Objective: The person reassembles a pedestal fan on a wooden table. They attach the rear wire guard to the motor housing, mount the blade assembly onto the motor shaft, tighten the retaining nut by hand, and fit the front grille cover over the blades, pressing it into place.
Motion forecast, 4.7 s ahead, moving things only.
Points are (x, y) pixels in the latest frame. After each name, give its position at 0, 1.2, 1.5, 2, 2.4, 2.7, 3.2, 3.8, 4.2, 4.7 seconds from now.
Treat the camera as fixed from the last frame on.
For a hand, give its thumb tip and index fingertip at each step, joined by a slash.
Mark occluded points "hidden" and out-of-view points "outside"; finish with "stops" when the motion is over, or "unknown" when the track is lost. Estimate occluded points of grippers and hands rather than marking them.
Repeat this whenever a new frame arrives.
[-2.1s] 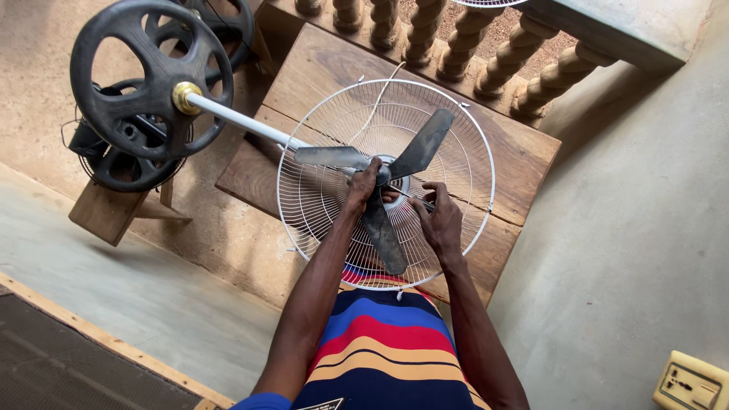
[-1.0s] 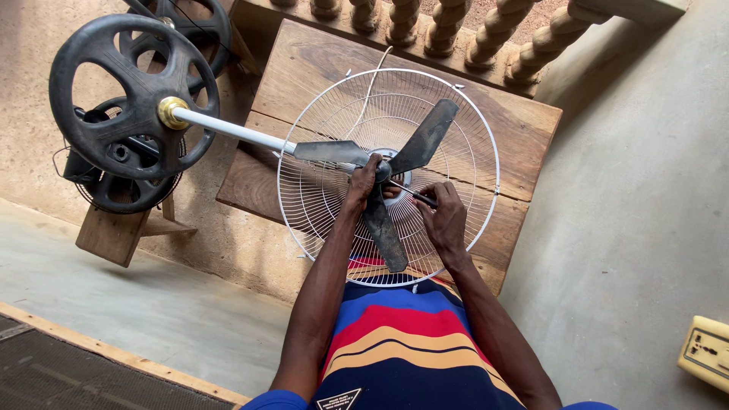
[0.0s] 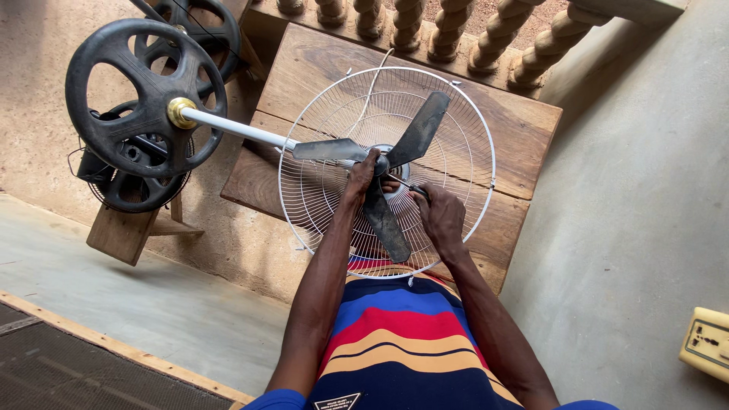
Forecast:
black-handled screwdriver: (415, 188) (495, 233) (476, 233) stops
white wire grille with gold cap: outside outside outside outside outside outside outside outside (352, 85) (366, 161)
left hand: (374, 147)/(386, 170) (412, 187)/(423, 187) (351, 190)/(351, 188) (380, 187)/(371, 158) (353, 157)/(350, 131) (328, 128)/(315, 110) (299, 77)/(301, 70) (234, 66)/(235, 63) (156, 78)/(186, 50) (256, 157)/(261, 178)
right hand: (411, 195)/(421, 194) (499, 238)/(504, 235) (484, 242)/(489, 236) (490, 226)/(495, 219) (527, 194)/(535, 187) (552, 94)/(556, 84) outside outside (489, 146)/(503, 122) (452, 222)/(477, 226)

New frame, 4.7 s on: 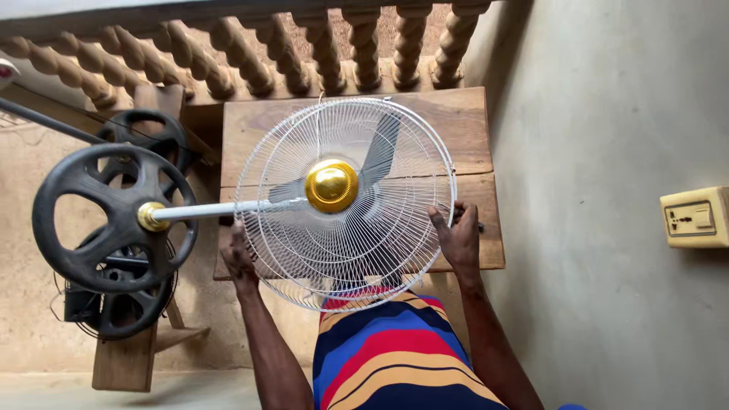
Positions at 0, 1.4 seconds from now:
white wire grille with gold cap: (337, 194) (358, 190)
left hand: (236, 222)/(247, 241) (255, 208)/(251, 198)

